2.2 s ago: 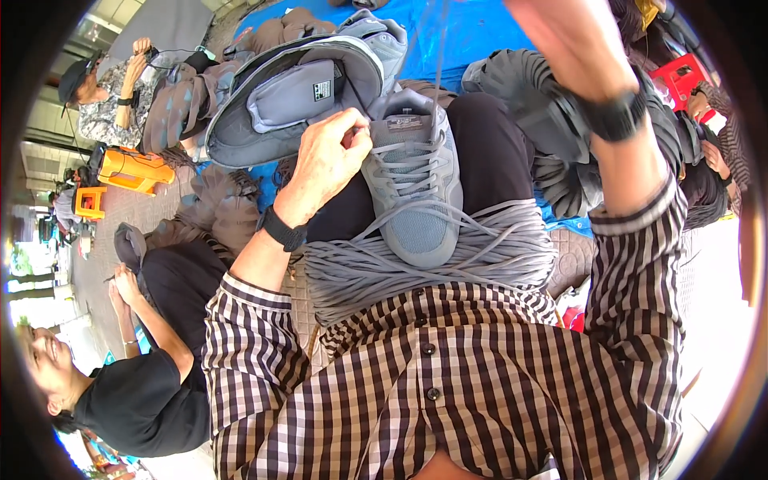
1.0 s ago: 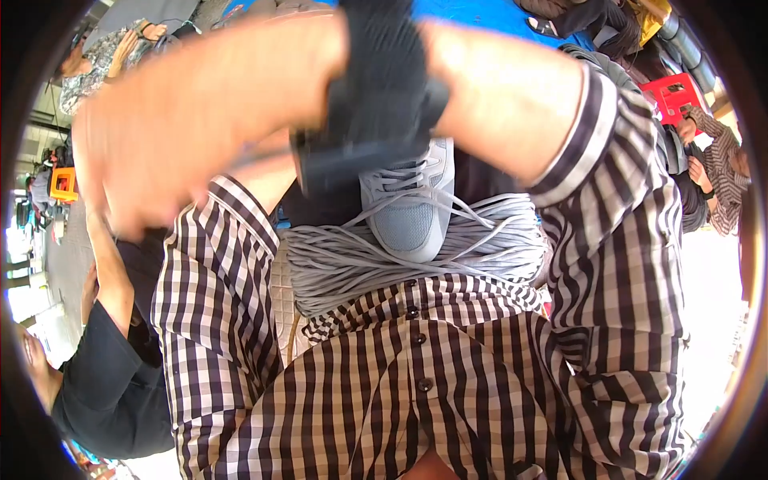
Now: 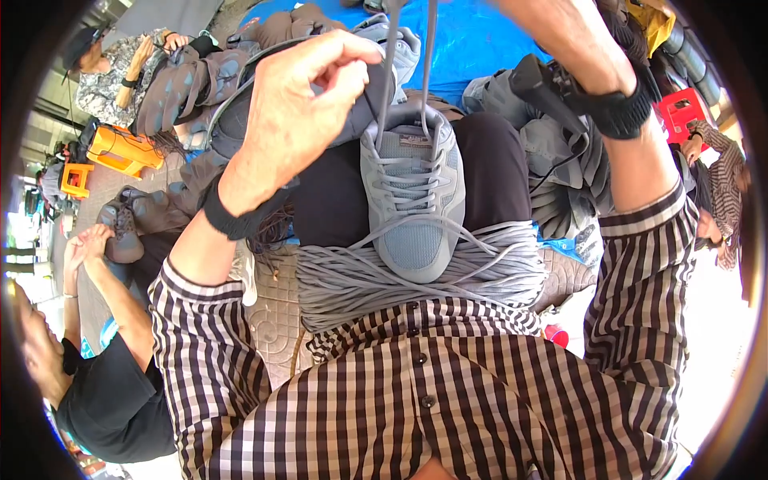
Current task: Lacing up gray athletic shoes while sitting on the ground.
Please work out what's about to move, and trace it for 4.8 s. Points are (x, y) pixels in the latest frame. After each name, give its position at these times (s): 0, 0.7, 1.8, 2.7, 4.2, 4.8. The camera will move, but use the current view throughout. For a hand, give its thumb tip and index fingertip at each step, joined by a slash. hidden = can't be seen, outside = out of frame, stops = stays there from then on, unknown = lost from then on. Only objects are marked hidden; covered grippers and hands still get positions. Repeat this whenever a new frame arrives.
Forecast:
gray shoelace: (406, 72) (413, 79) (415, 98) (416, 95) (397, 80) (422, 112)
left hand: (360, 70)/(372, 61) (370, 144)/(371, 147) (375, 150)/(378, 151) (379, 117)/(386, 115) (369, 88)/(377, 80) (408, 136)/(425, 127)
right hand: outside outside outside outside outside/(416, 4) (410, 92)/(417, 108)

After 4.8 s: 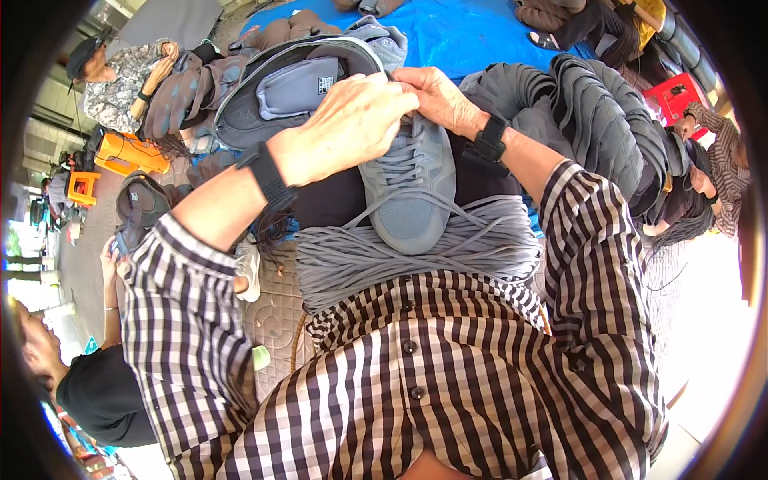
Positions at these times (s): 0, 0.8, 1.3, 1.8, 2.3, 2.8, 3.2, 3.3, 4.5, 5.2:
gray shoelace: (402, 102) (396, 108) (379, 84) (375, 65) (396, 51) (410, 44) (403, 102) (402, 104) (395, 106) (400, 114)
left hand: (389, 124)/(405, 114) (390, 128)/(390, 123) (345, 119)/(368, 110) (361, 101)/(392, 81) (368, 76)/(387, 58) (391, 66)/(390, 57) (393, 83)/(385, 101) (392, 86)/(387, 104) (388, 103)/(388, 96) (395, 103)/(394, 95)
right hand: (391, 85)/(398, 99) (388, 92)/(399, 99) outside/(387, 31) outside outside outside (453, 79)/(442, 92) (443, 102)/(434, 107) (400, 119)/(402, 106) (408, 112)/(395, 99)

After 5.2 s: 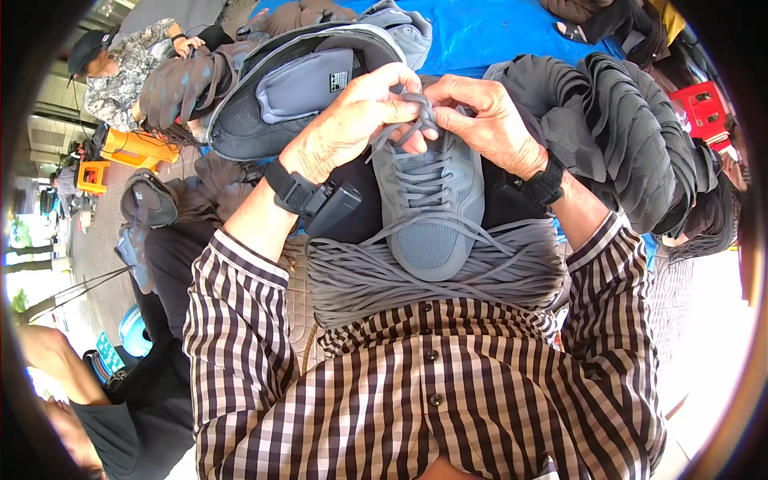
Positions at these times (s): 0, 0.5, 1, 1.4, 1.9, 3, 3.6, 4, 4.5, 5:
laced gray shoe upper: (428, 202) (428, 202) (428, 202) (428, 202) (427, 187) (410, 194) (326, 147) (296, 118) hidden hidden
stack of nested gray shoe uppers: (302, 89) (302, 89) (302, 89) (302, 89) (302, 89) (316, 83) (327, 106) (308, 92) (293, 104) (293, 104)
unlaced gray shoe uppers: hidden hidden hidden hidden hidden hidden (433, 179) (424, 175) (416, 177) (392, 174)
gray shoelace: (422, 114) (430, 101) (433, 94) (438, 97) (422, 109) (374, 149) hidden hidden hidden hidden
left hand: (419, 106)/(417, 95) (418, 122)/(419, 104) (419, 108)/(422, 110) (350, 90)/(352, 76) (378, 156)/(374, 132) (297, 62)/(297, 52) (321, 95)/(348, 31) (254, 65)/(276, 45) (380, 132)/(357, 111) (339, 162)/(336, 157)
right hand: (433, 115)/(419, 100) (450, 87)/(443, 74) (448, 66)/(446, 66) (472, 114)/(461, 95) (490, 160)/(473, 105) (439, 182)/(399, 148) (340, 83)/(347, 58) (436, 143)/(437, 106) (409, 114)/(412, 103) (448, 160)/(448, 161)

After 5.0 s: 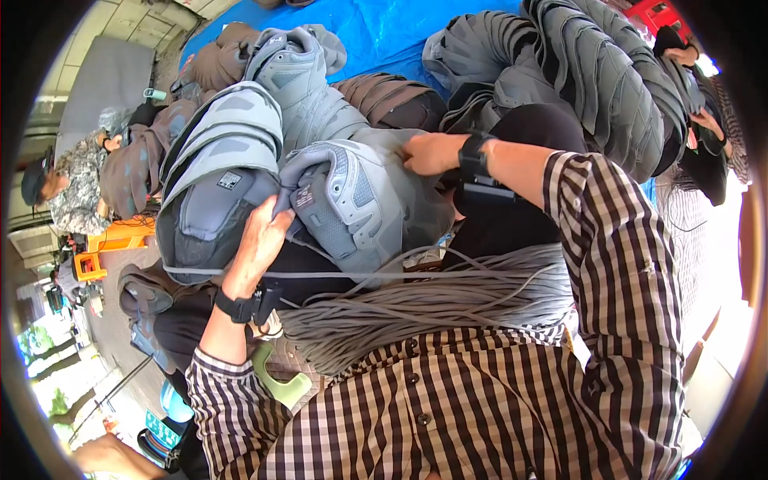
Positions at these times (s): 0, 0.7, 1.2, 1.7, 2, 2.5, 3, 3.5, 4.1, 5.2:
stack of nested gray shoe uppers: (222, 180) (222, 180) (178, 144) (235, 107) (238, 136) (227, 159) (243, 145) (237, 133) (273, 52) (242, 113)
unlaced gray shoe uppers: (346, 206) (348, 203) (326, 262) (315, 233) (340, 195) (359, 201) (376, 195) (375, 194) (376, 205) (366, 205)
gray shoelace: (360, 276) (360, 276) (360, 276) (360, 276) (360, 276) (360, 276) (360, 276) (360, 276) (360, 276) (339, 230)
left hand: (289, 212)/(287, 203) (295, 216)/(307, 185) (204, 213)/(232, 184) (235, 207)/(255, 181) (271, 179)/(282, 167) (299, 175)/(313, 146) (328, 153)/(325, 138) (290, 120)/(317, 110) (328, 101)/(350, 80) (224, 240)/(223, 229)
right hand: (405, 161)/(408, 159) (356, 143)/(376, 136) (389, 162)/(382, 187) (384, 176)/(381, 173) (369, 156)/(362, 150) (433, 190)/(408, 178) (407, 55)/(403, 54) (374, 127)/(358, 95) (368, 142)/(355, 102) (492, 227)/(499, 233)

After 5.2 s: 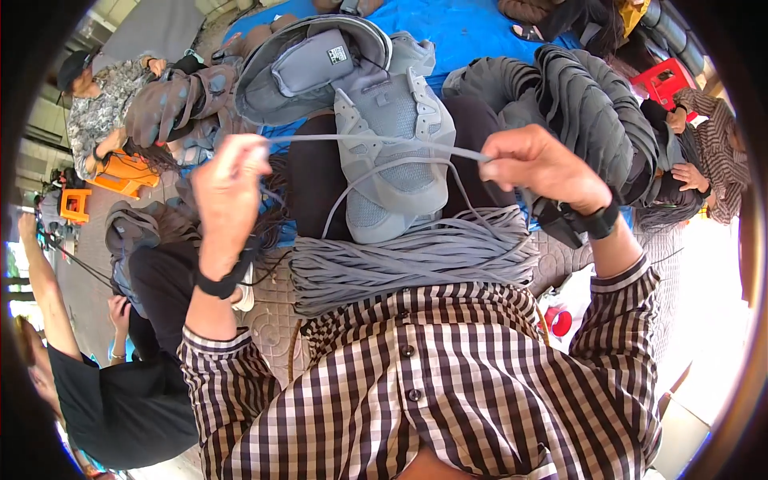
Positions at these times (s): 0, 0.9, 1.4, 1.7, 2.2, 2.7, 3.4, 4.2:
gray shoelace: (378, 139) (444, 291) (487, 181) (503, 179) (512, 173) (521, 170) (483, 181) (465, 191)
left hand: (259, 151)/(261, 145) (236, 465)/(251, 474) (286, 187)/(286, 188) (301, 233)/(305, 229) (300, 290)/(300, 287) (315, 280)/(317, 276) (376, 136)/(362, 93) (394, 154)/(364, 101)
right hand: (486, 173)/(491, 183) (458, 111)/(459, 109) (434, 133)/(431, 135) (439, 138)/(430, 133) (476, 112)/(467, 109) (472, 100)/(466, 97) (430, 137)/(428, 128) (428, 144)/(425, 137)

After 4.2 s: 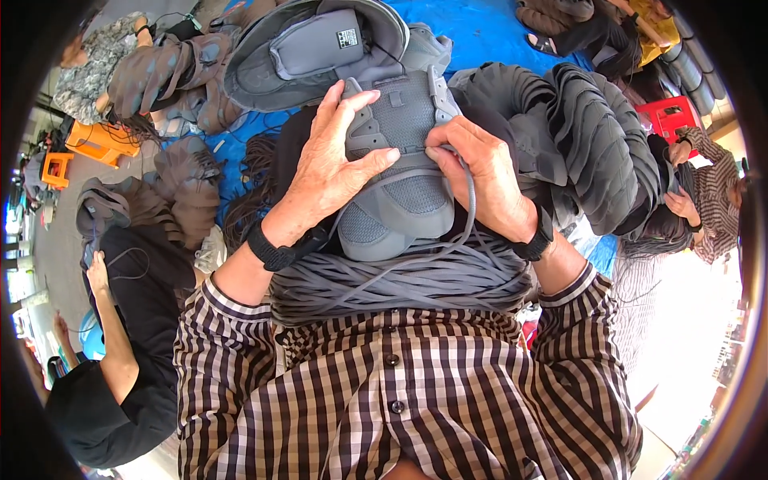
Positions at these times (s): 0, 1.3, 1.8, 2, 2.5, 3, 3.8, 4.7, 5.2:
unlaced gray shoe uppers: (402, 166) (398, 164) (398, 162) (396, 165) (399, 164) (398, 157) (398, 157) (389, 150) (392, 138)
gray shoelace: (470, 210) (473, 199) (474, 194) (458, 203) (461, 206) (440, 224) (494, 157) (522, 61) (369, 146)
left hand: (399, 159)/(374, 94) (397, 160)/(377, 98) (391, 161)/(377, 114) (388, 164)/(384, 141) (394, 154)/(390, 148) (285, 196)/(286, 188) (341, 170)/(331, 166) (336, 136)/(335, 129) (345, 139)/(346, 137)
right hand: (438, 153)/(437, 146) (432, 154)/(436, 144) (440, 148)/(440, 134) (430, 152)/(430, 144) (424, 157)/(422, 147) (453, 347)/(460, 320) (657, 204)/(627, 181) unknown

